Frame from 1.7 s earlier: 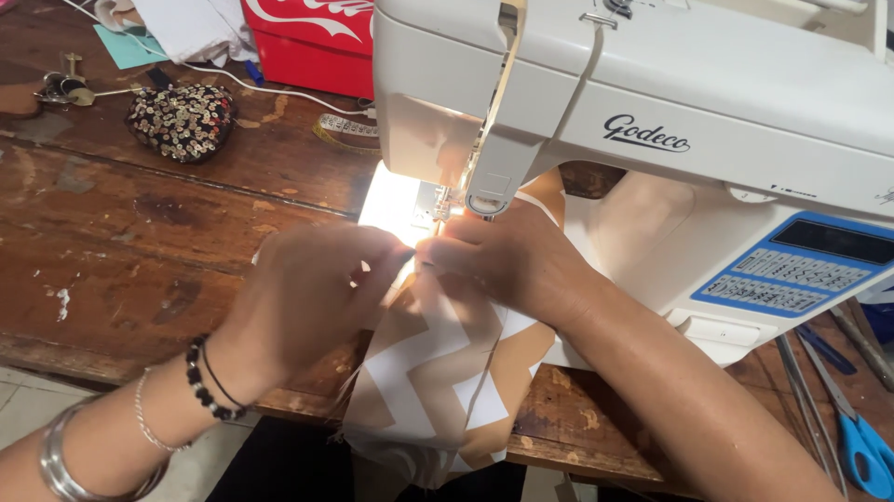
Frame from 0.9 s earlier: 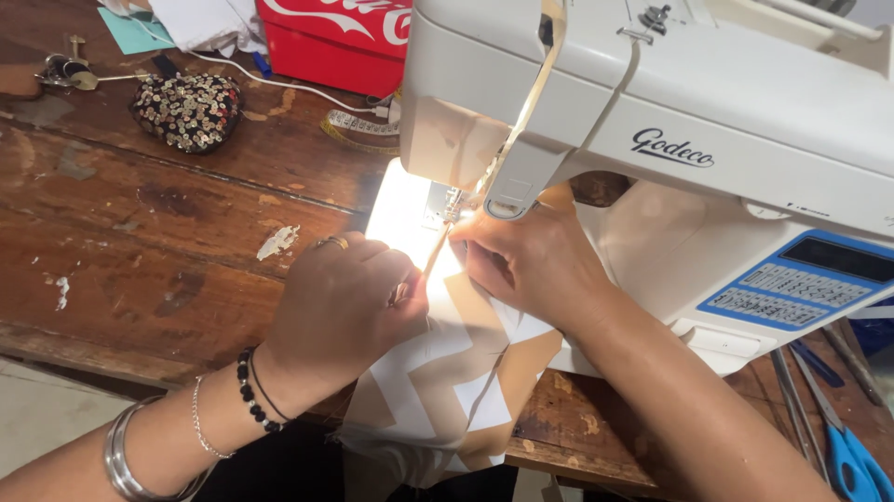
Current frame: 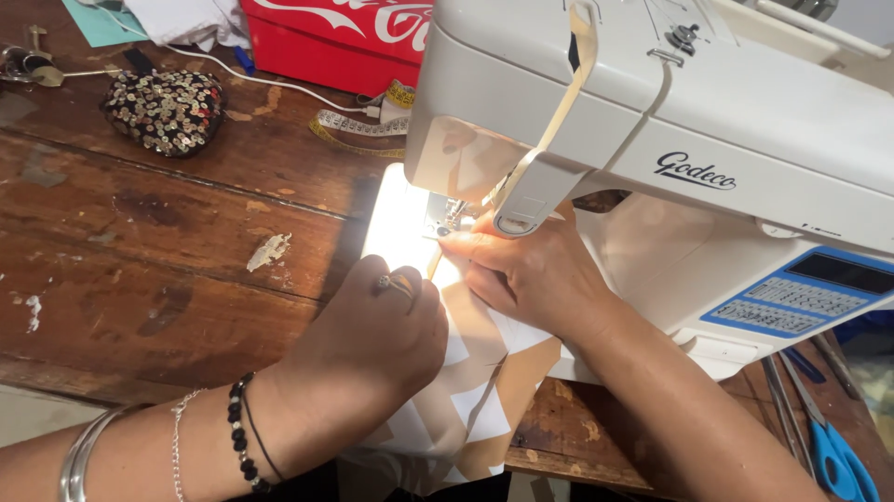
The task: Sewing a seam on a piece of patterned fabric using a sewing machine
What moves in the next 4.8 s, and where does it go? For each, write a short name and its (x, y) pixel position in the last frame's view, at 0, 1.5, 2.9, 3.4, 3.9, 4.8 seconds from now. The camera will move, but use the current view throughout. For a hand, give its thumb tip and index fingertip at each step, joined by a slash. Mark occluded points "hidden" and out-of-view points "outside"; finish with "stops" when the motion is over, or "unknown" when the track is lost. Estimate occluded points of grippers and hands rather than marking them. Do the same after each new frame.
tan and white chevron fabric: (472, 349) (457, 308) (461, 329) (457, 297) (461, 298) (472, 314)
left hand: (394, 317)/(405, 346) (376, 269)/(414, 279) (374, 277)/(420, 271) (381, 311)/(422, 271) (383, 316)/(424, 272) (400, 313)/(434, 266)
right hand: (495, 244)/(442, 253) (477, 285)/(451, 286) (475, 303)/(440, 293) unknown

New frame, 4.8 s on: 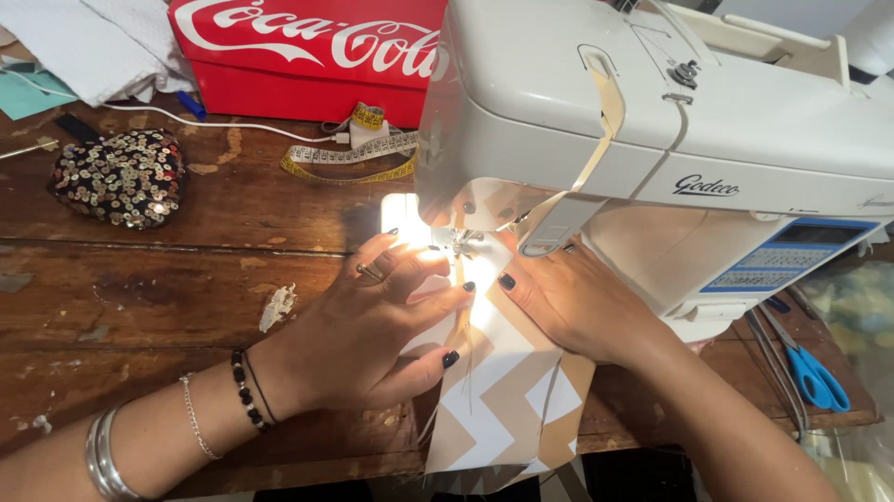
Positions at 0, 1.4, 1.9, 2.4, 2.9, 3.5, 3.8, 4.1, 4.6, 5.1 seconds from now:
tan and white chevron fabric: (508, 339) (514, 336) (514, 333) (514, 331) (517, 335) (515, 368) (525, 366) (521, 367) (514, 367) (504, 372)
left hand: (444, 355)/(466, 303) (477, 378)/(459, 286) (475, 371)/(456, 277) (472, 368)/(459, 275) (473, 351)/(459, 280) (471, 380)/(432, 390) (464, 391)/(440, 414) (449, 400)/(455, 428) (455, 390)/(447, 425) (453, 322)/(419, 355)
right hand: (505, 277)/(495, 247) (504, 251)/(501, 247) (505, 251)/(518, 264) (504, 248)/(515, 257) (506, 237)/(507, 229) (483, 277)/(458, 273) (480, 289)/(476, 292) (482, 281)/(466, 287) (498, 265)/(463, 278) (482, 278)/(466, 288)

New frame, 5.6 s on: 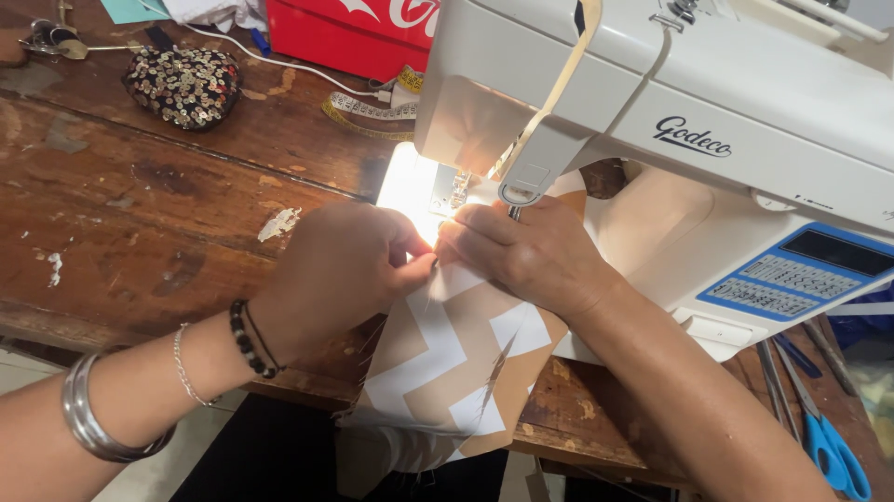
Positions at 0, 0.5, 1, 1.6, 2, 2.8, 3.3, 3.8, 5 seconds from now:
left hand: (424, 257)/(400, 273) (419, 253)/(394, 273) (436, 265)/(414, 272) (416, 262)/(404, 287) (399, 272)/(409, 286) (412, 250)/(389, 269) (403, 253)/(392, 276) (411, 250)/(394, 265) (427, 222)/(386, 242)
right hand: (454, 230)/(449, 233) (468, 228)/(438, 241) (471, 225)/(454, 240) (466, 233)/(459, 244) (467, 231)/(457, 230) (491, 212)/(464, 230) (488, 218)/(448, 232) (476, 216)/(469, 228) (460, 207)/(453, 212)

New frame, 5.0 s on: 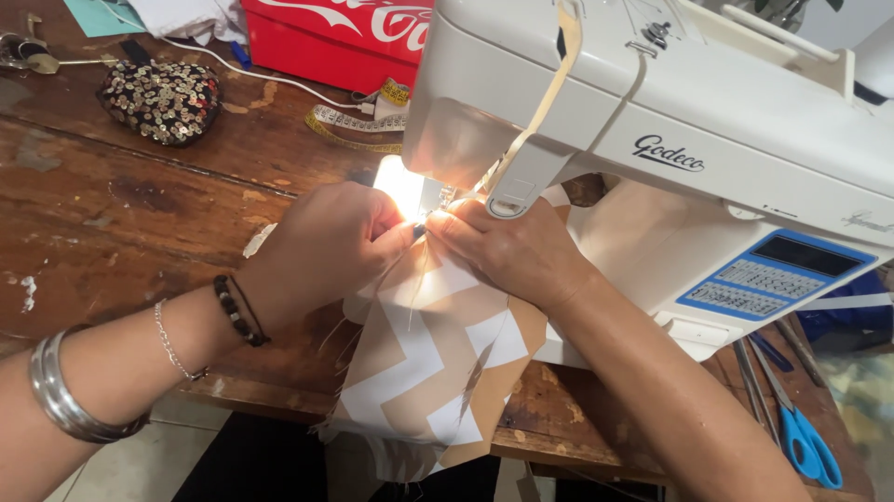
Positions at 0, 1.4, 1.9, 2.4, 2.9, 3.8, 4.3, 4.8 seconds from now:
tan and white chevron fabric: (447, 321) (445, 315) (452, 316) (460, 319) (460, 296) (460, 283) (465, 272) (477, 283)
left hand: (415, 236)/(374, 256) (412, 263)/(396, 250) (370, 255)/(397, 280) (416, 269)/(424, 271) (388, 278)/(423, 249) (380, 321)/(403, 262) (383, 319)/(412, 254) (389, 344)/(432, 244)
right hand: (447, 220)/(440, 225) (445, 234)/(454, 236) (486, 244)/(489, 259) (502, 256)/(427, 262) (493, 269)/(442, 270) (892, 306)/(834, 309) unknown

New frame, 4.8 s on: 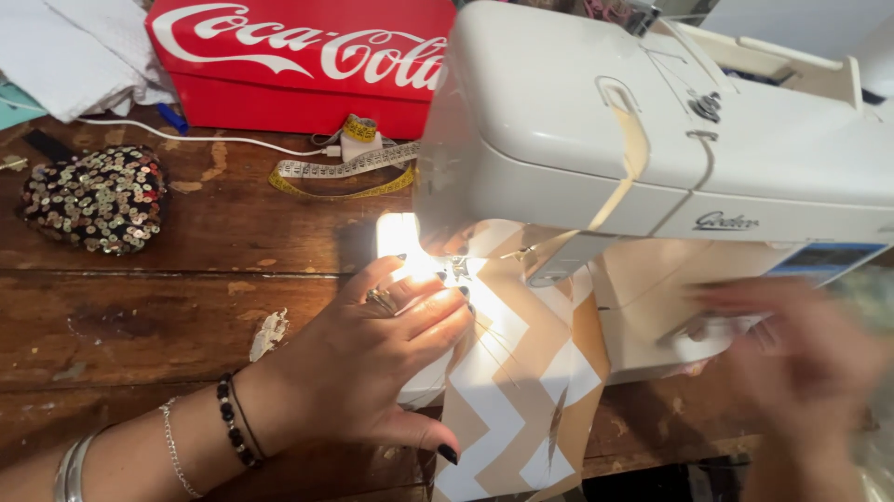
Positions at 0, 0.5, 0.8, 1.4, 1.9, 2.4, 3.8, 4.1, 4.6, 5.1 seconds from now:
tan and white chevron fabric: (524, 360) (518, 362) (517, 358) (514, 357) (516, 358) (519, 357) (526, 394) (527, 392) (500, 402) (503, 395)
left hand: (455, 454)/(461, 321) (458, 465)/(466, 310) (458, 463)/(463, 310) (456, 459)/(454, 299) (465, 438)/(455, 294) (467, 436)/(454, 291) (435, 425)/(438, 464) (427, 429)/(462, 449) (448, 353)/(410, 396) (450, 357)/(440, 401)
right hand: (760, 337)/(745, 298) (543, 288)/(572, 308) (540, 288)/(568, 300) (555, 278)/(565, 284) (528, 272)/(525, 257) (523, 269)/(538, 276) (515, 302)/(484, 325) (492, 297)/(482, 313) (499, 279)/(485, 288) (478, 304)/(493, 314)

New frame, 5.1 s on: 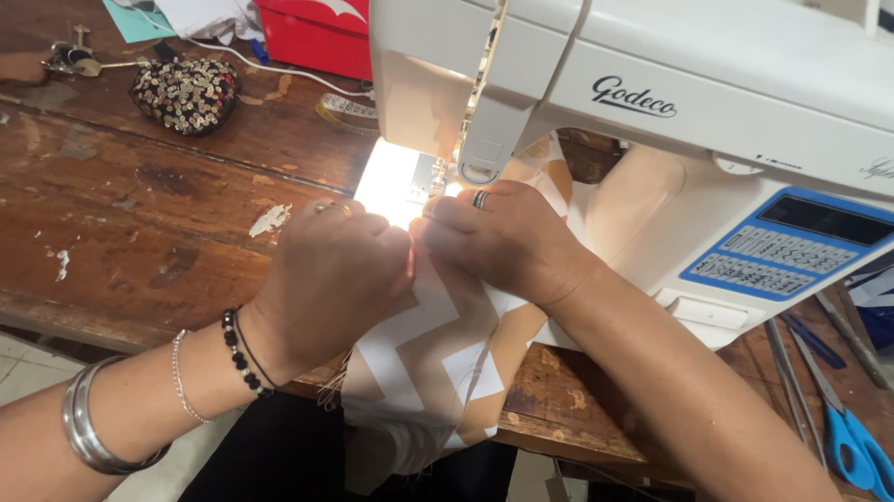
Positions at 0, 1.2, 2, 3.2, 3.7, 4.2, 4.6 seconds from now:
tan and white chevron fabric: (444, 307) (457, 293) (456, 291) (462, 267) (439, 252) (441, 249) (445, 265)
left hand: (399, 251)/(376, 282) (382, 264)/(387, 293) (398, 239)/(399, 246) (354, 280)/(400, 234) (352, 290)/(397, 239) (351, 294)/(398, 233) (355, 298)/(406, 229)
right hand: (448, 225)/(455, 231) (479, 200)/(457, 230) (452, 251)/(429, 252) (524, 221)/(523, 203) unknown

